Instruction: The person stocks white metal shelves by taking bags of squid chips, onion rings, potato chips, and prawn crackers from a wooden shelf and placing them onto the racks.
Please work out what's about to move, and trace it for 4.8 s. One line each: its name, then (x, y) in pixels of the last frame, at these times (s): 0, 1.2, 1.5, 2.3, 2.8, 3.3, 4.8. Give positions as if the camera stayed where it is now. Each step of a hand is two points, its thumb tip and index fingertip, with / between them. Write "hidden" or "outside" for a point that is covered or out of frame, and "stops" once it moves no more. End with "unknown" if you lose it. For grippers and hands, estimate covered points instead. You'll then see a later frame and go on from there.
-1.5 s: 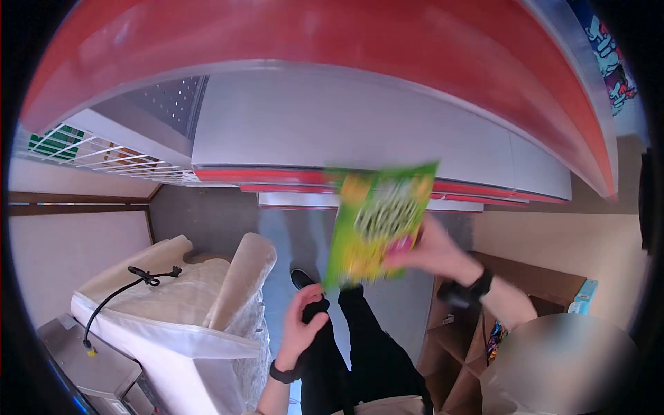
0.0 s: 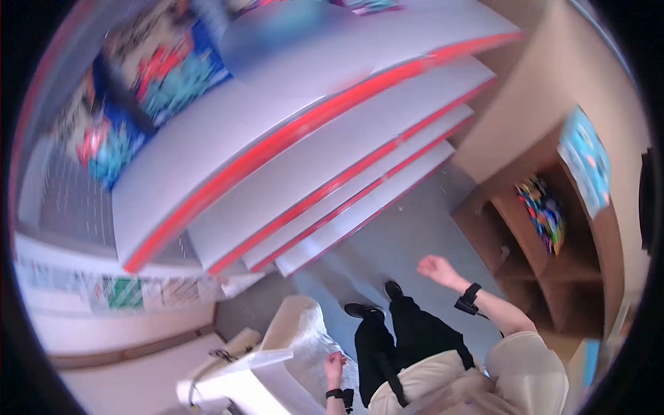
blue Lonely God snack bag: hidden (557, 216) (557, 213) (544, 248) (503, 271) (498, 270) (449, 257)
green onion rings bag: hidden (563, 226) (563, 226) (563, 226) (563, 226) (563, 225) (488, 145)
left hand: (338, 352)/(340, 352) (478, 306)/(474, 305) (478, 307)/(474, 305) (483, 290)/(479, 288) (502, 279)/(497, 268) (497, 276)/(490, 269) (456, 264)/(441, 263)
right hand: (419, 269)/(420, 266) (560, 230)/(549, 233) (559, 218)/(551, 218) (548, 263)/(544, 263) (509, 289)/(501, 290) (564, 227)/(567, 234) (498, 153)/(491, 143)

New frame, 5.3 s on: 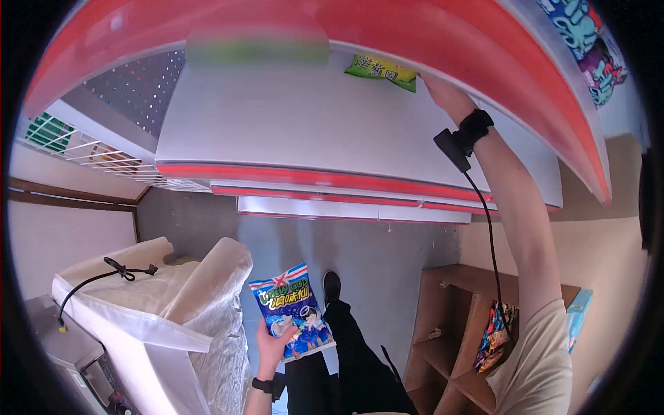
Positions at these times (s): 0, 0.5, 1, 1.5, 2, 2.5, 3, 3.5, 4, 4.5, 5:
blue Lonely God snack bag: (293, 312) (305, 318) (321, 324) (513, 310) (602, 140) (572, 82) (560, 69) (566, 68) (570, 56) stops
green onion rings bag: (382, 70) hidden hidden hidden hidden hidden hidden hidden hidden (406, 76) (406, 76)
right hand: (404, 79)/(406, 65) (430, 109)/(431, 92) (432, 282)/(434, 252) (539, 375)/(544, 343) (631, 188)/(625, 169) (613, 114)/(602, 97) (606, 97)/(594, 79) (609, 106)/(596, 91) (625, 163)/(618, 158) (453, 379)/(451, 374) (463, 363)/(465, 361)

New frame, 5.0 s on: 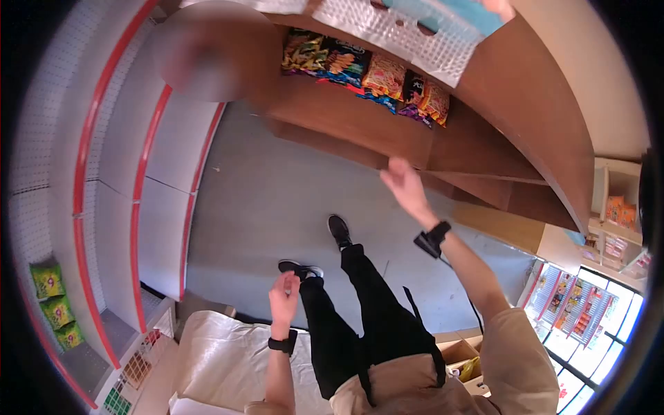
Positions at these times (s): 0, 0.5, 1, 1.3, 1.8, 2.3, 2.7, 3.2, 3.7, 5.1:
orange prawn crackers bag: (385, 77) (385, 70) (388, 82) (368, 159) (333, 216) (325, 232) (324, 234) (346, 231) (341, 264) (165, 313)
orange prawn crackers bag: (435, 103) (435, 103) (435, 103) (435, 103) (435, 102) (434, 90) (407, 116) (347, 174) (300, 208) (75, 181)
left hand: (296, 279)/(292, 274) (337, 255)/(334, 251) (313, 242)/(309, 237) (339, 231)/(328, 218) (335, 234)/(314, 222) (328, 250)/(308, 241) (329, 251)/(308, 242) (346, 252)/(329, 238) (338, 265)/(313, 240) (211, 300)/(205, 293)
right hand: (383, 175)/(392, 162) (379, 80)/(395, 81) (390, 97)/(391, 97) (376, 193)/(379, 185) (427, 108)/(435, 103) (422, 88)/(439, 94) (414, 95)/(422, 92) (361, 193)/(363, 160) (322, 200)/(303, 188) (77, 143)/(71, 144)

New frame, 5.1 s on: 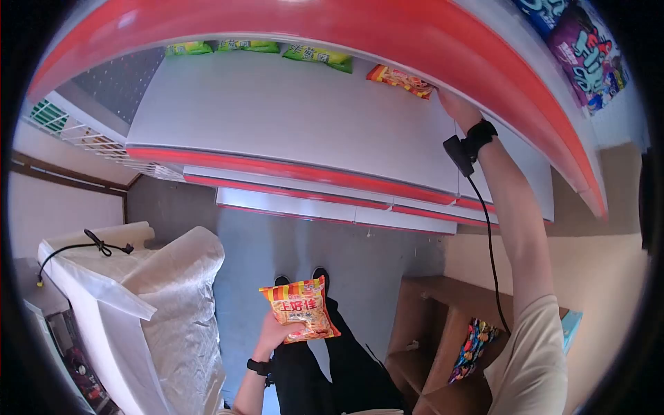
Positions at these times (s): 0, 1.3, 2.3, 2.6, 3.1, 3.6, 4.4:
green onion rings bag: (319, 57) (319, 57) (307, 56) (321, 27) (326, 20) (318, 20) (319, 32)
orange prawn crackers bag: (300, 309) (307, 306) (282, 309) (278, 311) (275, 313) (281, 313) (308, 291)
orange prawn crackers bag: (400, 80) (402, 42) (390, 54) stops
left hand: (304, 326)/(298, 307) (314, 323)/(306, 301) (290, 327)/(284, 306) (286, 329)/(280, 309) (283, 331)/(277, 309) (288, 330)/(283, 310) (313, 312)/(305, 290)
right hand: (446, 91)/(445, 79) (412, 58)/(416, 46) (306, 53)/(323, 52) (318, 37)/(336, 24) (324, 29)/(348, 15) (321, 30)/(341, 20) (329, 323)/(336, 279)

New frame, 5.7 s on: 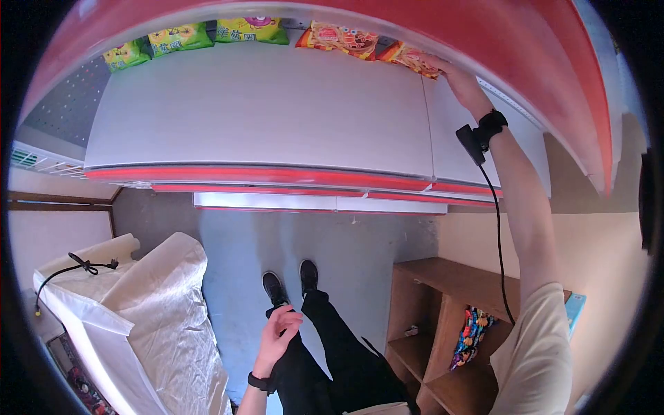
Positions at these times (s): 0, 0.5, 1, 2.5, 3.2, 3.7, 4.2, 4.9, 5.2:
orange prawn crackers bag: (413, 59) (415, 55) (432, 48) stops
blue and black Lay's chips bag: hidden hidden hidden (498, 335) (490, 358) (420, 372) (417, 368) (407, 367) (408, 367)
yellow and black Lay's chips bag: hidden hidden hidden (500, 313) (500, 313) (500, 313) (500, 313) (500, 306) (491, 329)
left hand: (297, 326)/(292, 308) (297, 327)/(293, 310) (295, 331)/(292, 315) (396, 373)/(397, 367) (386, 370)/(385, 363) (398, 381)/(399, 363) (397, 378)/(395, 363) (390, 378)/(387, 363) (392, 379)/(390, 364)
right hand: (426, 58)/(425, 49) (429, 63)/(433, 50) (458, 85)/(468, 67) (482, 328)/(476, 330) (460, 357)/(460, 355) (399, 387)/(395, 382) (483, 325)/(477, 324) (493, 299)/(486, 299) (478, 332)/(478, 326)

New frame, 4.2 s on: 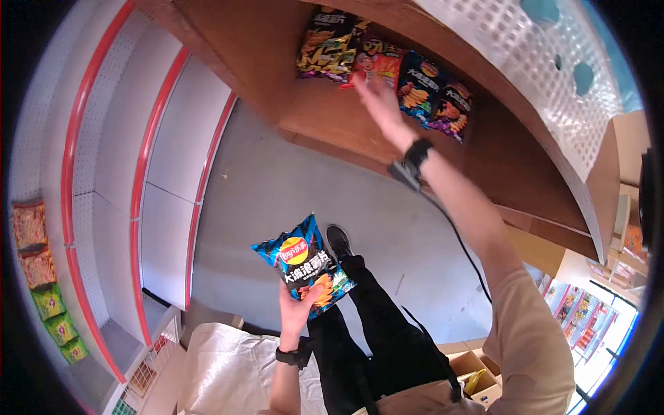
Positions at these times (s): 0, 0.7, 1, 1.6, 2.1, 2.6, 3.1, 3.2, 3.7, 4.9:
blue and black Lay's chips bag: (304, 266) (303, 273) (305, 271) (306, 277) (249, 290) (106, 311) (40, 150) (56, 127) (34, 155) hidden
yellow and black Lay's chips bag: (330, 45) (329, 39) (363, 70) (382, 218) (329, 272) (166, 369) (190, 325) (197, 309) (210, 288) (48, 287)
left hand: (320, 287)/(302, 271) (321, 290)/(301, 276) (322, 290)/(302, 275) (327, 293)/(300, 284) (310, 315)/(270, 295) (209, 366)/(191, 341) (220, 326)/(213, 319) (228, 312)/(220, 307) (236, 294)/(229, 288) (187, 336)/(166, 310)
right hand: (353, 82)/(360, 87) (310, 52)/(324, 57) (361, 97)/(361, 87) (402, 245)/(383, 225) (370, 287)/(333, 256) (203, 291)/(186, 278) (66, 120)/(69, 99) (75, 85)/(76, 73) (40, 141)/(40, 124) (67, 275)/(57, 236)

